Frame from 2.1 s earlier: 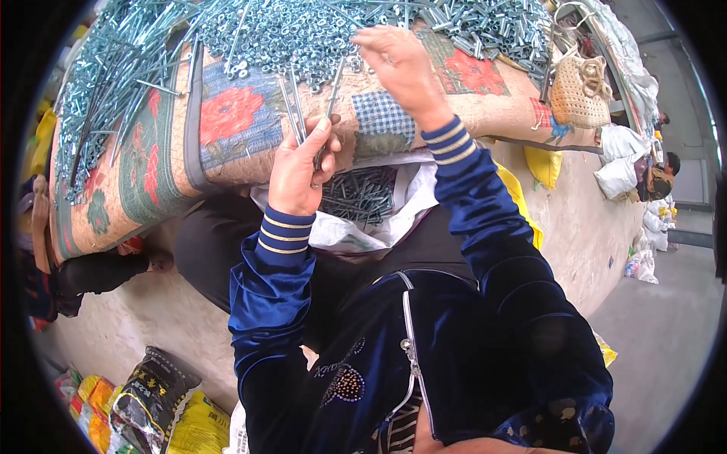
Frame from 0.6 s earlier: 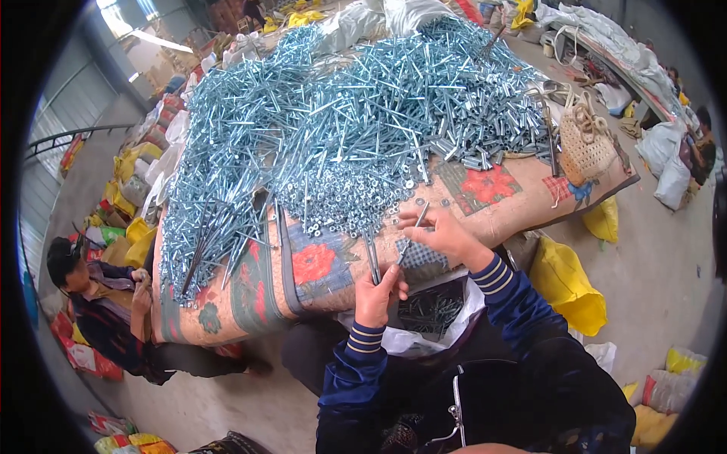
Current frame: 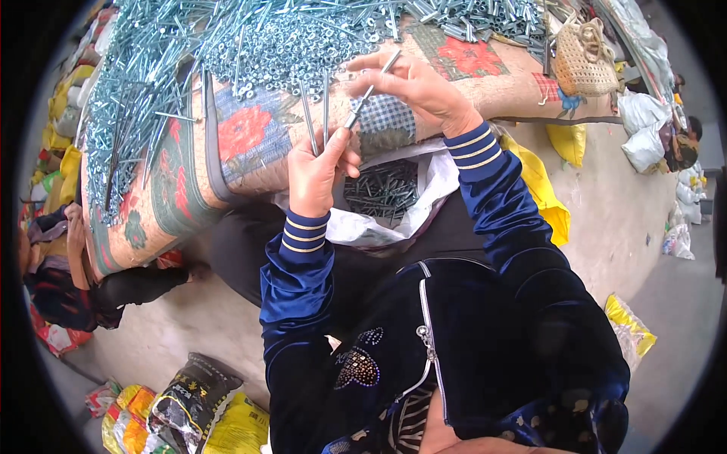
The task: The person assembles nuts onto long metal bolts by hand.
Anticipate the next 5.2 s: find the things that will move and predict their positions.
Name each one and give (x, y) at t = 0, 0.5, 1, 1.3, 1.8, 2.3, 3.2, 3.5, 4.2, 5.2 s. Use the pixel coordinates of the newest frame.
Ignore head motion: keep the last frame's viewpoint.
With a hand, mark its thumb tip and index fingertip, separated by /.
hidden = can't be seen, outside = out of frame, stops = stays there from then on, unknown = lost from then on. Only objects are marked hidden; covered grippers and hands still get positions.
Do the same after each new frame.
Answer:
long metal bolt: (326, 111) (331, 105) (331, 106) (335, 106) (336, 104) (353, 105) (363, 111) (349, 109) (371, 114) (332, 103)
long metal bolt: (309, 123) (308, 118) (309, 118) (312, 119) (330, 106) (340, 112) (343, 111) (333, 111) (359, 113) (322, 109)
short metal sleeve: hidden hidden hidden hidden (432, 17) (376, 56) (406, 90) (551, 163) hidden hidden
left hand: (343, 130)/(350, 135) (342, 130)/(346, 134) (342, 133)/(344, 136) (345, 133)/(347, 140) (333, 134)/(349, 132) (351, 137)/(362, 132) (350, 143)/(358, 140) (339, 139)/(350, 134) (354, 131)/(364, 126) (332, 135)/(348, 129)
right hand: (368, 80)/(357, 77) (360, 79)/(358, 81) (358, 81)/(356, 78) (357, 98)/(351, 89) (433, 20)/(431, 14) (386, 52)/(378, 41) (412, 89)/(407, 84) (548, 172)/(555, 160) (579, 307)/(577, 308) (442, 32)/(445, 26)

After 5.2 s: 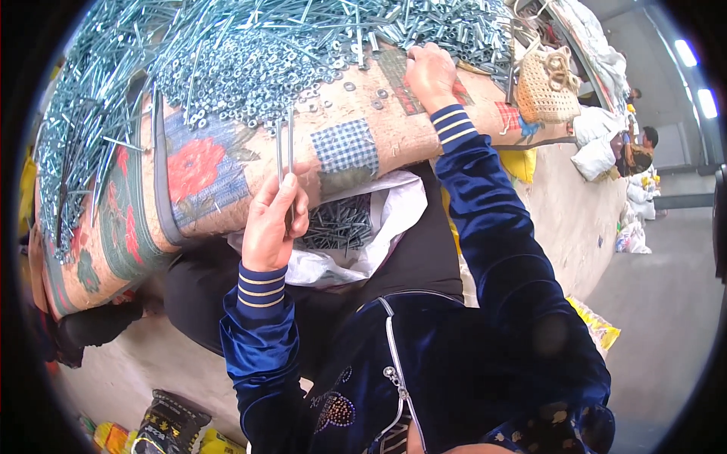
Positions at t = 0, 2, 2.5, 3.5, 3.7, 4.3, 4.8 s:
long metal bolt: (291, 141) (312, 168) (278, 146) (280, 144) (290, 146) (304, 164) (295, 164)
long metal bolt: (279, 148) (279, 151) (252, 159) (249, 161) (259, 159) (256, 175) (241, 161)
small metal nut: hidden hidden hidden hidden (300, 108) (324, 119) (316, 142)
left hand: (290, 178)/(306, 170) (290, 173)/(306, 162) (274, 177)/(283, 175) (274, 179)/(279, 174) (281, 182)/(287, 179) (272, 178)/(286, 173) (261, 177)/(278, 170)
right hand: (406, 59)/(409, 53) (316, 173)/(311, 159) (337, 91)/(337, 89) (297, 102)/(298, 89) (310, 104)/(305, 99) (325, 126)/(318, 120) (287, 168)/(283, 168)

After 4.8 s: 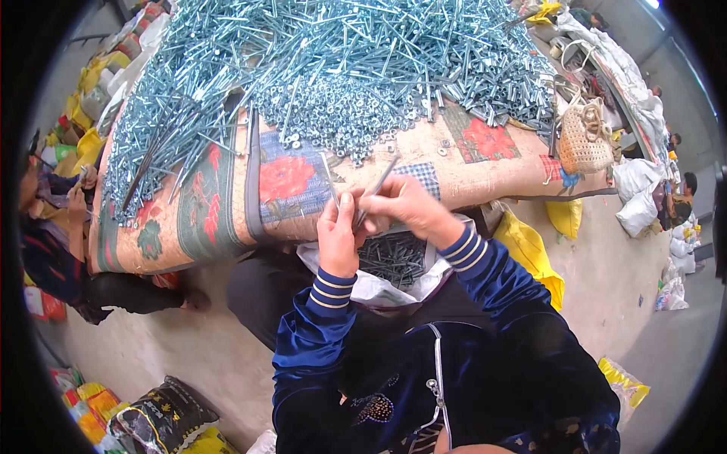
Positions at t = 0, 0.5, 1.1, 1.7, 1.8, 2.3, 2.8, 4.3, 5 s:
long metal bolt: (376, 190) (399, 175) (392, 165) (399, 168) (400, 165) hidden hidden hidden hidden
long metal bolt: (331, 179) (348, 190) (354, 183) (364, 185) (370, 194) (368, 176) (393, 183) (370, 177) (386, 184)
short metal sleeve: hidden hidden hidden hidden hidden (443, 97) (418, 157) hidden hidden
small metal nut: (395, 174) (388, 191) (379, 183) (383, 187) hidden hidden hidden hidden hidden
left hand: (346, 195)/(360, 193) (371, 207)/(378, 214) (367, 202)/(367, 204) (372, 206)/(371, 209) (371, 209)/(368, 213) (366, 204)/(378, 199) (381, 209)/(396, 205) (359, 205)/(367, 203) (371, 209)/(380, 210)
right hand: (371, 190)/(366, 191) (393, 165)/(384, 165) (395, 139)/(388, 153) (383, 177)/(380, 176) (380, 180)/(383, 182) (443, 104)/(450, 95) (431, 159)/(422, 150) (408, 125)/(412, 121) (403, 162)/(397, 151)

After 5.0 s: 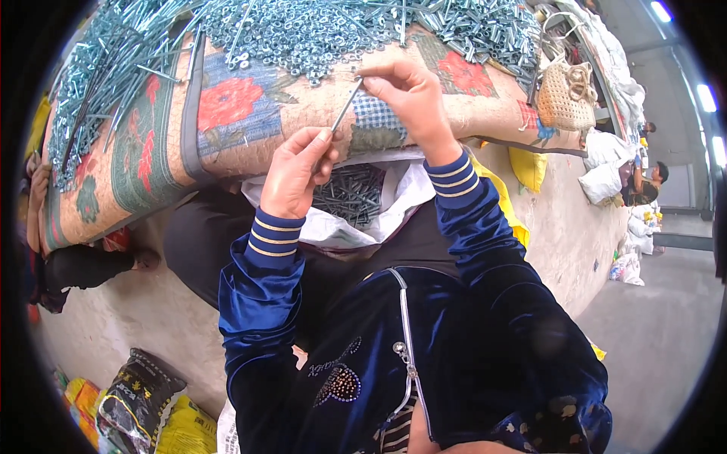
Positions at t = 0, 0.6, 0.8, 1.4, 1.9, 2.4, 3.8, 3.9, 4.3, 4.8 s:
long metal bolt: (345, 107) (325, 97) (338, 104) (358, 107) (353, 98) (353, 98) hidden hidden hidden hidden
short metal sleeve: hidden hidden hidden (340, 139) (333, 123) (332, 124) hidden hidden hidden hidden
small metal nut: hidden (342, 61) (352, 73) (353, 111) (343, 109) (344, 110) hidden hidden hidden hidden
left hand: (326, 134)/(337, 136) (312, 130)/(317, 129) (319, 133)/(325, 133) (329, 135)/(344, 156) (326, 136)/(324, 140) (326, 139)/(322, 143) (251, 3)/outside outside (239, 2)/outside outside
right hand: (368, 82)/(362, 70) (346, 65)/(342, 62) (358, 76)/(352, 67) (358, 79)/(342, 84) (351, 82)/(346, 82) (349, 104)/(349, 103) (385, 122)/(378, 121) (385, 118)/(378, 118) (381, 117)/(373, 120) (379, 111)/(372, 116)

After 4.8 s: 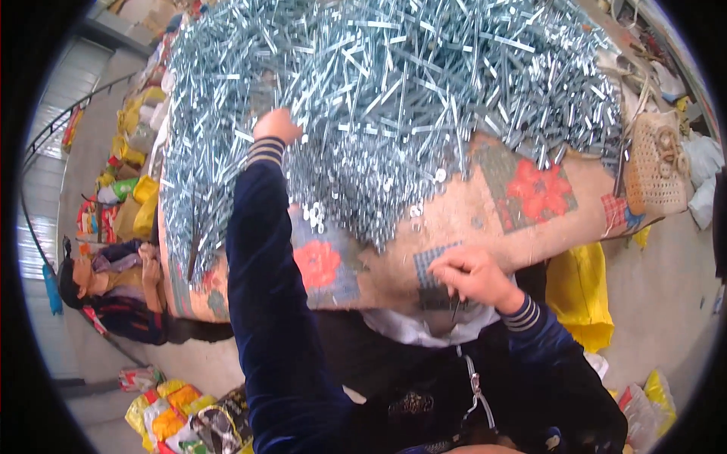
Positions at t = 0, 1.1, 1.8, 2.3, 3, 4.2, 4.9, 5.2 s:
bunch of long metal bolts: hidden (248, 219) (262, 232) (278, 250) (287, 245) (237, 235) (311, 242) (301, 279)
left hand: (292, 132)/(281, 123) (260, 203)/(249, 200) (259, 219)/(248, 208) (256, 217)/(250, 208) (268, 210)/(256, 202) (232, 243)/(222, 226) (254, 244)/(254, 225) (245, 269)/(269, 253)
right hand: (438, 273)/(433, 277) (286, 263)/(273, 223) (293, 265)/(290, 238) (311, 229)/(330, 212) (237, 213)/(245, 194) (264, 259)/(265, 238) (296, 260)/(295, 248) (304, 265)/(298, 264)

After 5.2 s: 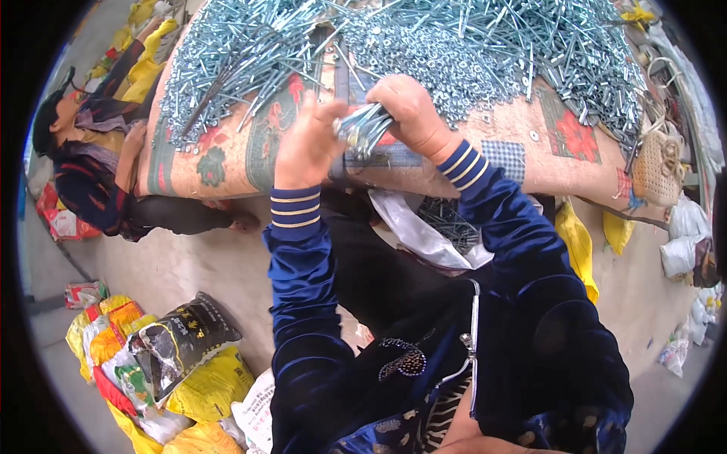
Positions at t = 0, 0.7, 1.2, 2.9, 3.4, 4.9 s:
bunch of long metal bolts: (366, 125) (365, 152) (364, 155) (408, 164) (470, 188) (449, 177)
left hand: (298, 97)/(335, 89) (387, 154)/(395, 156) (379, 156)/(393, 156) (432, 187)/(439, 177) (485, 207)/(493, 204) (465, 203)/(467, 199)
right hand: (374, 110)/(374, 104) (389, 75)/(393, 74) (367, 72)/(372, 70) (428, 136)/(432, 143) (464, 115)/(456, 117) (534, 94)/(538, 88)

